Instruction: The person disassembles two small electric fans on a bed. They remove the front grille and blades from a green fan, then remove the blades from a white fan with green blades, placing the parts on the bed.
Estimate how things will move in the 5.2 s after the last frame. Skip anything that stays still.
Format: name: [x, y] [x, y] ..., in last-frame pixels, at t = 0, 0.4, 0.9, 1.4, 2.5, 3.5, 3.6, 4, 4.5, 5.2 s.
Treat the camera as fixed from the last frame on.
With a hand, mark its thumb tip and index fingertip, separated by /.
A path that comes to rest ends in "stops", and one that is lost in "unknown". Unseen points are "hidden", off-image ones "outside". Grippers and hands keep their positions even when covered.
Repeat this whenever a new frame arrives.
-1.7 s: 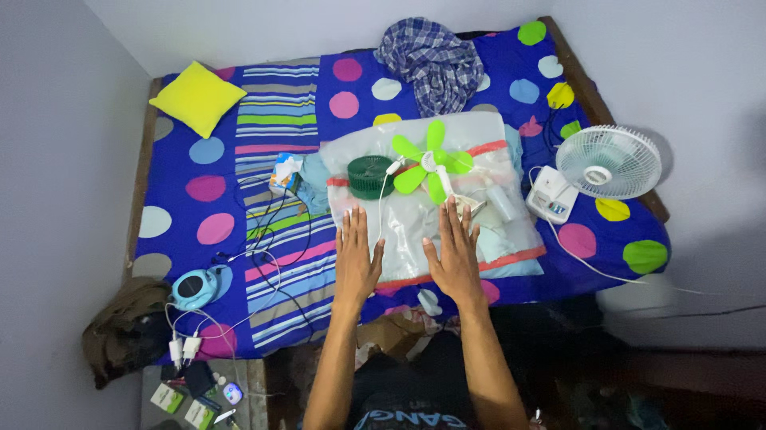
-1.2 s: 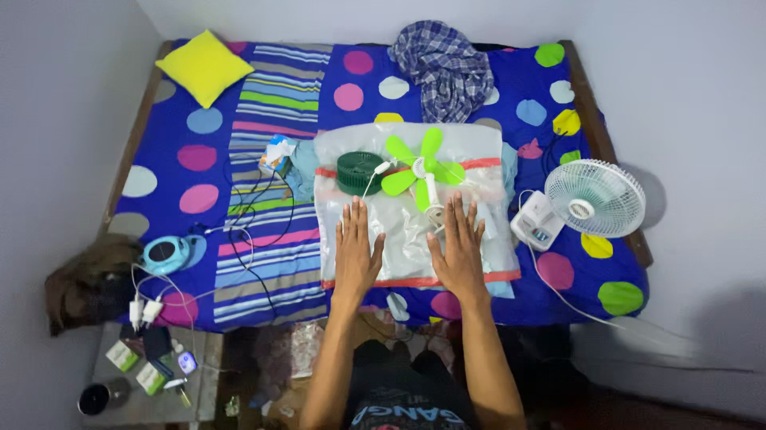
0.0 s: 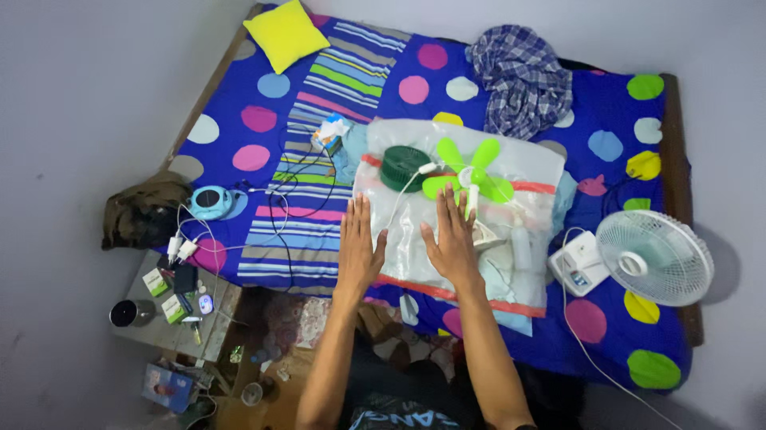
dark green folding fan body: [406, 168] [406, 168] [404, 166] [402, 166] [380, 170] [355, 207] [346, 216] [300, 257] [233, 266] [104, 353]
round green front grille: hidden hidden [402, 155] [399, 158] [367, 169] [361, 197] [349, 203] [306, 237] [241, 234] [88, 320]
white three-blade propeller: hidden hidden hidden hidden hidden hidden hidden hidden [225, 250] [90, 335]
left hand: [384, 230]/[363, 198] [356, 196]/[339, 164] [332, 179]/[315, 148] [330, 179]/[312, 151] [300, 176]/[277, 148] [339, 224]/[322, 189] [329, 246]/[308, 198] [252, 281]/[248, 233] [164, 360]/[130, 338] outside/[95, 400]
right hand: [422, 225]/[441, 190] [388, 184]/[401, 158] [382, 190]/[397, 170] [383, 177]/[391, 172] [370, 177]/[397, 162] [349, 228]/[371, 159] [340, 239]/[353, 162] [309, 269]/[284, 200] [231, 255]/[177, 210] [176, 303]/[168, 286]

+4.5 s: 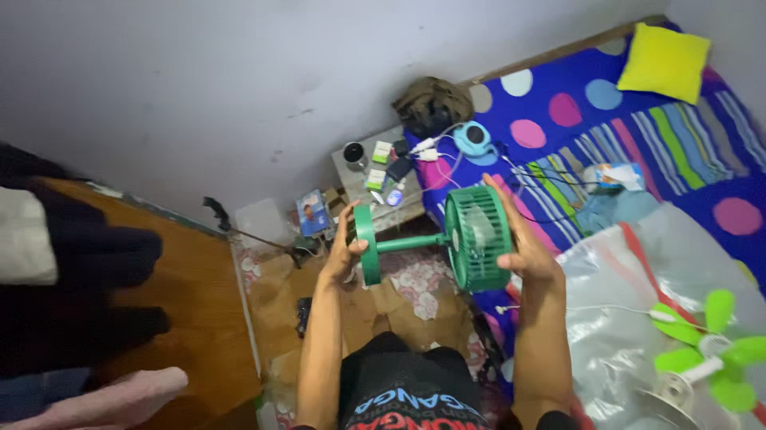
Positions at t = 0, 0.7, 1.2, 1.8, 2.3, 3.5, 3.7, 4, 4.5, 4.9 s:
dark green folding fan body: [461, 240] [330, 187] [312, 167] [290, 180] [313, 182] [420, 230] [443, 252] [516, 287] [605, 339] [619, 369]
round green front grille: [503, 236] [344, 159] [321, 146] [291, 162] [321, 169] [437, 212] [464, 238] [534, 277] [621, 337] [640, 359]
white three-blade propeller: [479, 233] [336, 169] [317, 155] [290, 168] [316, 174] hidden hidden hidden hidden hidden
small silver metal tool: [377, 197] [377, 197] [377, 197] [382, 175] hidden hidden hidden hidden hidden hidden
left hand: [364, 246]/[356, 202] [283, 229]/[302, 207] [275, 205]/[294, 185] [278, 208]/[299, 188] [293, 202]/[318, 186] [398, 224]/[425, 246] [410, 232]/[433, 256] [468, 331]/[492, 268] [567, 373]/[582, 332] [578, 377]/[598, 352]
right hand: [505, 267]/[489, 176] [384, 198]/[389, 180] [364, 197]/[364, 192] [363, 168]/[374, 180] [376, 188]/[382, 184] [489, 237]/[453, 229] [497, 268]/[473, 252] [546, 324]/[537, 305] [628, 404]/[636, 372] [631, 424]/[669, 408]

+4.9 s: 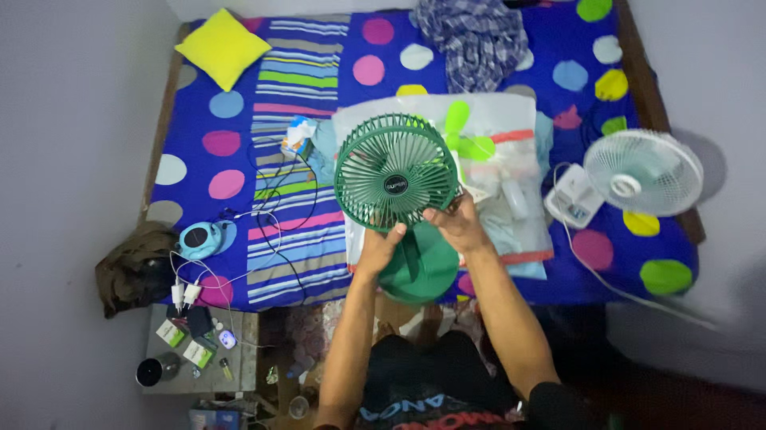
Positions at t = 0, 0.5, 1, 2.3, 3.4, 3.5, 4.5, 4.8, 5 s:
dark green folding fan body: [401, 197] [392, 205] [381, 203] [410, 154] [398, 171] [390, 173] [362, 176] [378, 172] [388, 174]
round green front grille: [396, 180] [321, 235] [275, 236] [489, 30] [332, 9] [292, 15] [295, 91] [340, 90] [381, 83]
small silver metal tool: hidden hidden hidden [501, 135] [410, 99] [398, 101] [381, 115] [408, 112] [428, 117]
left hand: [406, 226]/[396, 201] [393, 238]/[382, 206] [383, 235]/[369, 202] [419, 170]/[406, 161] [397, 174]/[377, 146] [389, 176]/[369, 147] [376, 197]/[350, 163] [392, 194]/[363, 163] [399, 195]/[372, 158]
right hand: [427, 212]/[426, 181] [417, 228]/[421, 197] [406, 225]/[408, 194] [495, 137]/[492, 132] [426, 123]/[415, 100] [414, 121]/[399, 98] [399, 133]/[383, 108] [430, 121]/[408, 106] [437, 119]/[423, 112]

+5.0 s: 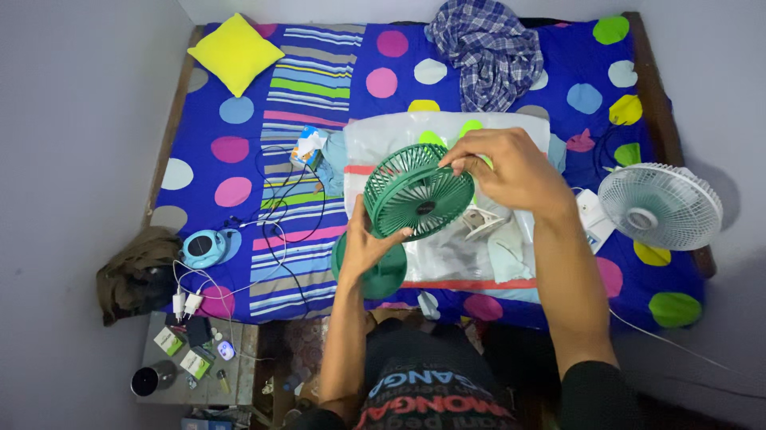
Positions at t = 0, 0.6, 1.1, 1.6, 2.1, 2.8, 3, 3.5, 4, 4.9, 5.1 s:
dark green folding fan body: [401, 210] [393, 192] [331, 200] [313, 197] [300, 195] [314, 198] [322, 197] [328, 195] [304, 197] [266, 216] [295, 202]
round green front grille: [424, 205] [428, 178] [439, 174] [412, 189] [387, 173] stops
white three-blade propeller: hidden [395, 159] [320, 174] [304, 172] [288, 172] [306, 174] [314, 173] [318, 172] [292, 176] [248, 195] [280, 178]
small silver metal tool: [448, 165] [483, 160] hidden hidden hidden hidden hidden hidden [446, 215] [336, 231] [336, 231]
left hand: [411, 233]/[385, 194] [400, 201]/[374, 187] [325, 197]/[314, 197] [304, 193]/[297, 192] [291, 198]/[286, 197] [305, 195]/[299, 193] [312, 193]/[309, 196] [317, 195]/[320, 196] [294, 201]/[294, 199] [248, 222]/[250, 221] [281, 209]/[281, 204]
right hand: [457, 168]/[443, 161] [449, 170]/[449, 161] [450, 176]/[455, 166] [420, 209]/[416, 208] [397, 225]/[418, 220] [438, 224]/[441, 207] [451, 233]/[454, 220] [446, 235]/[449, 230] [451, 208]/[445, 213] [359, 201]/[357, 195] [376, 193]/[371, 189]

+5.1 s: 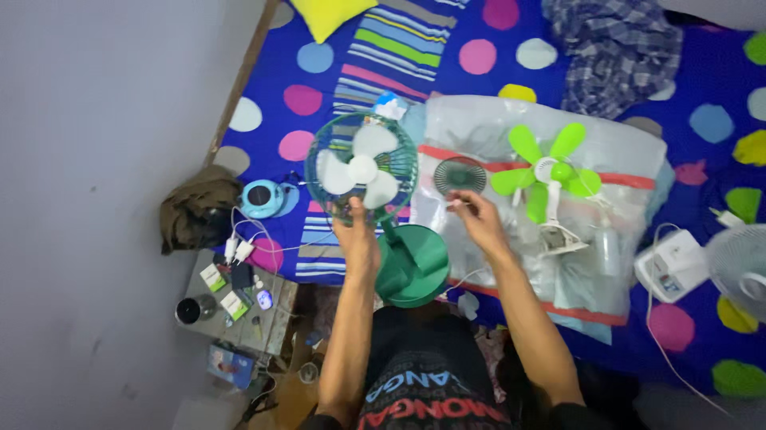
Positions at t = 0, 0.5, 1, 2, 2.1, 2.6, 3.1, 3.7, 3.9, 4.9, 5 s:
dark green folding fan body: [371, 197] [477, 191] [497, 198] [455, 148] [442, 138] [370, 174] [329, 186] [334, 188] [362, 181] [450, 179] [451, 178]
white three-blade propeller: [361, 168] [513, 205] [543, 227] [550, 228] [584, 206] [517, 218] [474, 187] [473, 182] [495, 196] hidden hidden
left hand: [356, 203]/[356, 195] [488, 229]/[459, 204] [491, 232]/[471, 204] [450, 160]/[430, 149] [437, 155]/[416, 149] [372, 179]/[348, 180] [323, 187]/[309, 188] [325, 177]/[310, 180] [352, 171]/[335, 173] [456, 203]/[440, 179] [450, 225]/[442, 196]
right hand: [456, 201]/[450, 194] [501, 226]/[539, 187] [507, 227]/[538, 203] [522, 221]/[544, 199] [539, 207]/[566, 188] [516, 204]/[507, 199] [473, 178]/[471, 181] [468, 176]/[470, 181] [490, 190]/[503, 184] [443, 228]/[458, 218] [442, 227]/[458, 216]

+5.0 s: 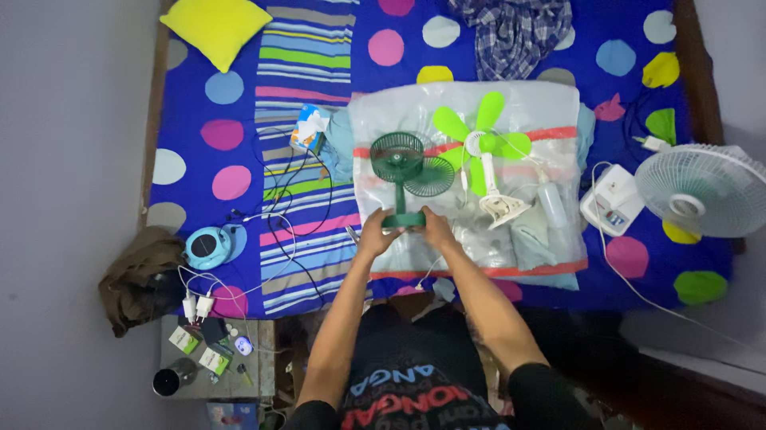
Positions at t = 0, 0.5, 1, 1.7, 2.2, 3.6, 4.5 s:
white three-blade propeller: hidden hidden [438, 233] hidden hidden [485, 244] hidden
white clip fan with lime blades: [479, 149] [479, 149] [479, 149] [479, 149] [479, 149] [496, 148] [429, 128]
left hand: [410, 226]/[395, 199] [398, 238]/[391, 209] [430, 221]/[419, 196] [524, 189]/[507, 168] [516, 192]/[497, 173] [551, 190]/[529, 174] [499, 175]/[497, 163]
right hand: [403, 228]/[416, 212] [441, 219]/[453, 200] [444, 223]/[451, 200] [560, 228]/[554, 206] [529, 190]/[536, 175] [532, 221]/[544, 198] [477, 245]/[471, 242]

